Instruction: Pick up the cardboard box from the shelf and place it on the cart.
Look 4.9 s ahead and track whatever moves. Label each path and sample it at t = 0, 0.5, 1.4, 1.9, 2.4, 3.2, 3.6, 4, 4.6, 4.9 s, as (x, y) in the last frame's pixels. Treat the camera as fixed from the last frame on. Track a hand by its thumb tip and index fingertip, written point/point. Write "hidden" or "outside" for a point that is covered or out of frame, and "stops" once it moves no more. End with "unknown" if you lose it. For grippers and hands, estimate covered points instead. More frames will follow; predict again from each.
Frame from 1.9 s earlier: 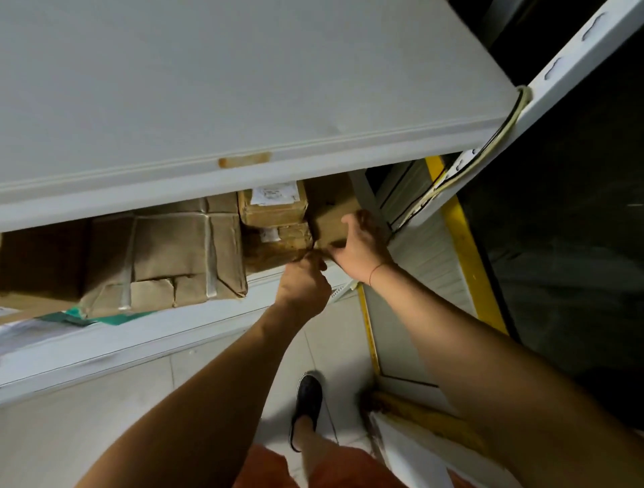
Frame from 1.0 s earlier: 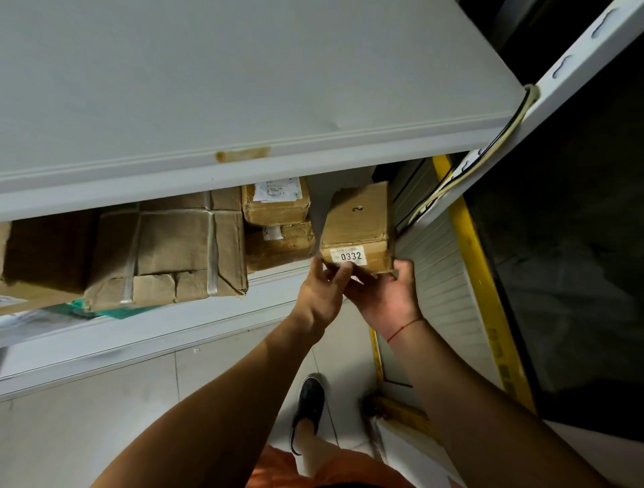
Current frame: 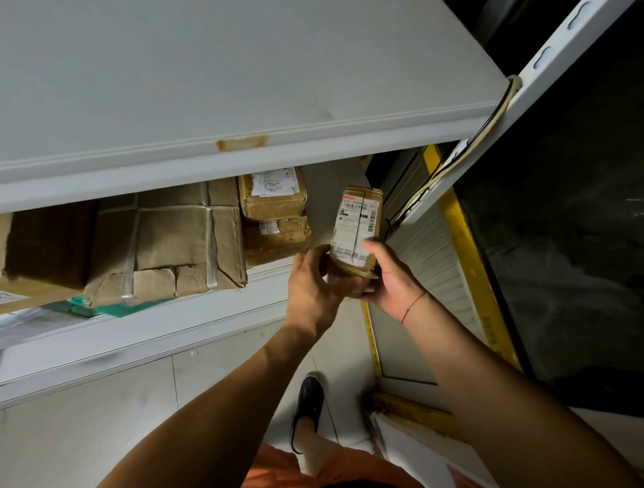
narrow cardboard box with 0332 sticker: (355, 231) (349, 247) outside outside outside outside outside outside outside outside
left hand: (360, 280)/(332, 247) (331, 247)/(328, 257) outside/(381, 423) outside outside outside outside outside outside outside
right hand: (360, 241)/(354, 240) (361, 261)/(354, 246) outside outside outside outside outside outside outside outside

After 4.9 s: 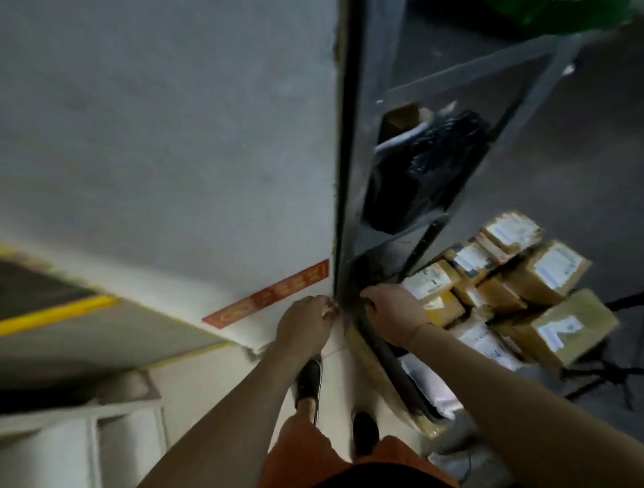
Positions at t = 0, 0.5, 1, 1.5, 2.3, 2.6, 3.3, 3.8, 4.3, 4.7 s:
left hand: (331, 311)/(330, 305) outside/(81, 468) outside outside outside outside outside unknown
right hand: (370, 300)/(362, 295) (141, 422)/(135, 405) outside outside outside outside outside unknown

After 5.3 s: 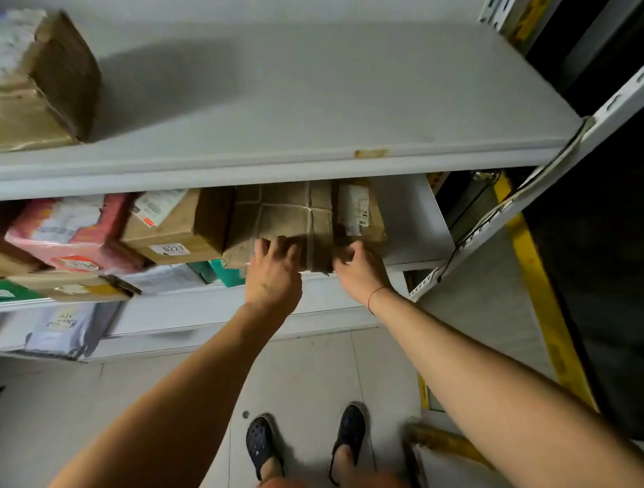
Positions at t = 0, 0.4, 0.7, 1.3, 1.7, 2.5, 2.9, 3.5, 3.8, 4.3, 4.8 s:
brown paper parcel tied with white straps: (281, 223) (283, 227) (306, 230) (317, 235) (311, 234) (306, 264) (309, 268) (314, 281) (316, 290) (326, 281) (327, 300)
left hand: (295, 268)/(299, 242) (293, 269)/(296, 246) (306, 264)/(310, 221) (306, 276)/(319, 248) (338, 259)/(326, 221) (278, 278)/(291, 254) (242, 302)/(260, 274) (254, 293)/(268, 271) (270, 250)/(295, 237) (276, 253)/(278, 213) (270, 308)/(271, 275)
right hand: (335, 255)/(345, 254) (323, 235)/(318, 242) (337, 233)/(347, 221) (347, 253)/(350, 233) (325, 263)/(333, 252) (312, 288)/(341, 252) (357, 305)/(359, 275) (362, 311)/(365, 304) (350, 260)/(351, 212) (362, 276)/(357, 253) (377, 322)/(375, 303)

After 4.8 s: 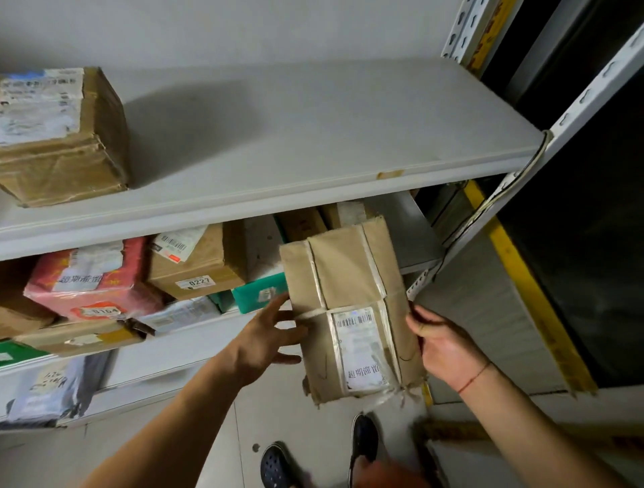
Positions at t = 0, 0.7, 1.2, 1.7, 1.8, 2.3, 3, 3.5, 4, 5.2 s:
brown paper parcel tied with white straps: (350, 310) (379, 279) (447, 430) outside outside outside outside outside stops
left hand: (305, 324)/(299, 293) (331, 267)/(342, 240) (421, 367)/(446, 355) outside outside outside outside outside outside outside
right hand: (403, 322)/(395, 306) (424, 317)/(428, 291) outside outside outside outside outside outside outside outside

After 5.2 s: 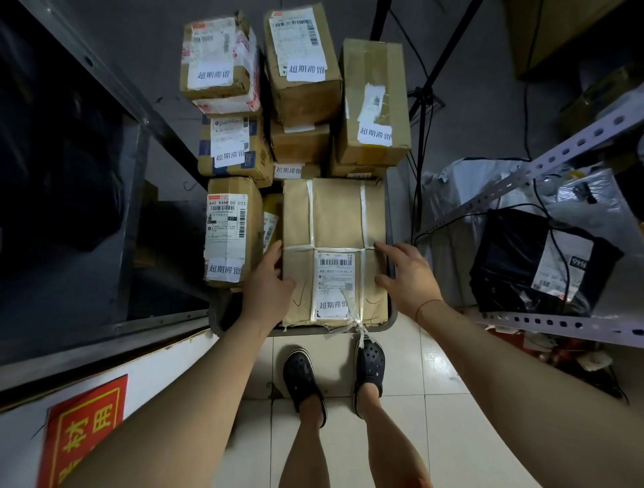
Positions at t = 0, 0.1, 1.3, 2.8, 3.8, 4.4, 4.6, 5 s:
brown paper parcel tied with white straps: (334, 252) (334, 252) (343, 385) hidden hidden hidden hidden hidden
left hand: (292, 278)/(285, 238) (294, 281)/(284, 243) (182, 401)/(140, 346) unknown
right hand: (379, 277)/(379, 242) (379, 277)/(379, 242) (265, 351)/(234, 295) unknown

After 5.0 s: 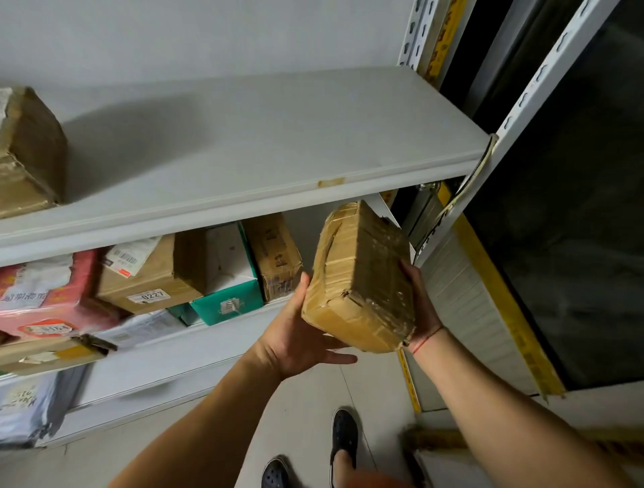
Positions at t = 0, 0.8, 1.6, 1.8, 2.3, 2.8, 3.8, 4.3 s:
worn taped cardboard box with torn label: (360, 277) (336, 302) (308, 197) (230, 147) (88, 120) (87, 129) stops
small cardboard box with purple print: (274, 255) (274, 255) (274, 255) (274, 255) (274, 255) (274, 255) (314, 274) (310, 254)
left hand: (309, 275)/(351, 295) (306, 312)/(314, 311) (260, 248)/(240, 205) (164, 147)/(167, 168) (34, 158)/(18, 150) (243, 301)/(240, 293) (298, 287)/(289, 302) (320, 288)/(289, 272)
right hand: (402, 261)/(369, 263) (371, 325)/(358, 300) (372, 225)/(364, 177) (283, 208)/(256, 126) (103, 111)/(127, 82) (281, 271)/(276, 265) (338, 283)/(341, 276) (332, 290)/(334, 264)

